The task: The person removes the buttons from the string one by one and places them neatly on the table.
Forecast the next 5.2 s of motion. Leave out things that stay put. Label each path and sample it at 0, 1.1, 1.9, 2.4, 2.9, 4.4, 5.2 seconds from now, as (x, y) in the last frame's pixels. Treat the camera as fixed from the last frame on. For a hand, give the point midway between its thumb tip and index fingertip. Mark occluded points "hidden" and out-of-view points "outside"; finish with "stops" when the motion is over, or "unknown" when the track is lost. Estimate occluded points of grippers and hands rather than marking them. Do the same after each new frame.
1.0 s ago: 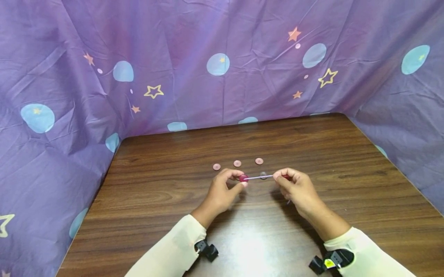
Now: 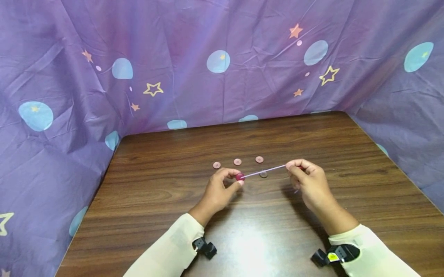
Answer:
magenta button: (240, 177) (236, 181) (238, 185) (239, 187) stops
light purple string: (276, 168) (286, 165) (285, 166) (284, 167) stops
left hand: (247, 177) (244, 182) (247, 186) stops

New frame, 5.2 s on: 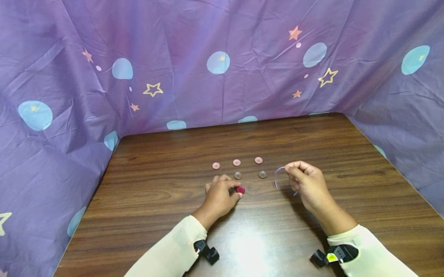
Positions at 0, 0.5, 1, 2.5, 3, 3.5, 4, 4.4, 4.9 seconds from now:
magenta button: hidden hidden (292, 169) (279, 176) (272, 180) (268, 186) (263, 188) (261, 188) (260, 191)
light purple string: (280, 168) (280, 168) (279, 179) (281, 178) (273, 185) (271, 189) (269, 187) (265, 188) (264, 191)
left hand: (247, 189) (247, 188) (247, 189) (251, 183) (256, 184) (260, 186) (262, 188) (263, 189) (264, 192)
right hand: (290, 168) (290, 167) (289, 165) (280, 176) (275, 179) (272, 186) (269, 187) (267, 187) (266, 190)

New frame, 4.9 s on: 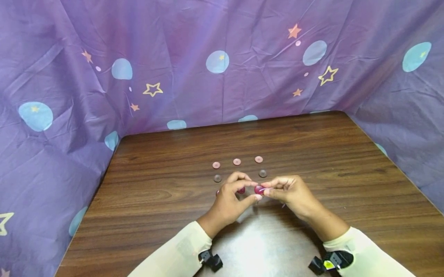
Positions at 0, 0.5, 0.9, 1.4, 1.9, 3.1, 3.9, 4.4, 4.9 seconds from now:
light purple string: (264, 190) (262, 190) (262, 190) (264, 186) (269, 181) (296, 160) (301, 159) (297, 159) (294, 160)
right hand: (266, 189) (267, 189) (268, 188) (274, 183) (279, 176) (305, 158) (313, 155) (309, 156) (306, 157)

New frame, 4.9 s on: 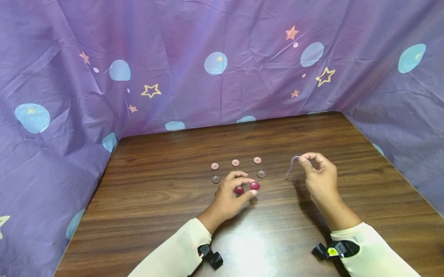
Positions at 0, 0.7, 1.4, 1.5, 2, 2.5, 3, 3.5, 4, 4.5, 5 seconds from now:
magenta button: (255, 186) (262, 192) (265, 189) stops
left hand: (261, 187) (268, 190) (271, 188) stops

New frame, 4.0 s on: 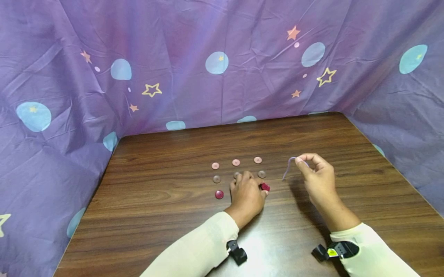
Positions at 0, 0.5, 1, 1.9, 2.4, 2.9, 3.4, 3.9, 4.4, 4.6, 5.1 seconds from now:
left hand: (271, 186) (271, 186) (272, 186) (272, 186) (271, 185) (260, 184) (239, 181) (218, 178) (205, 178) (199, 178) (188, 177)

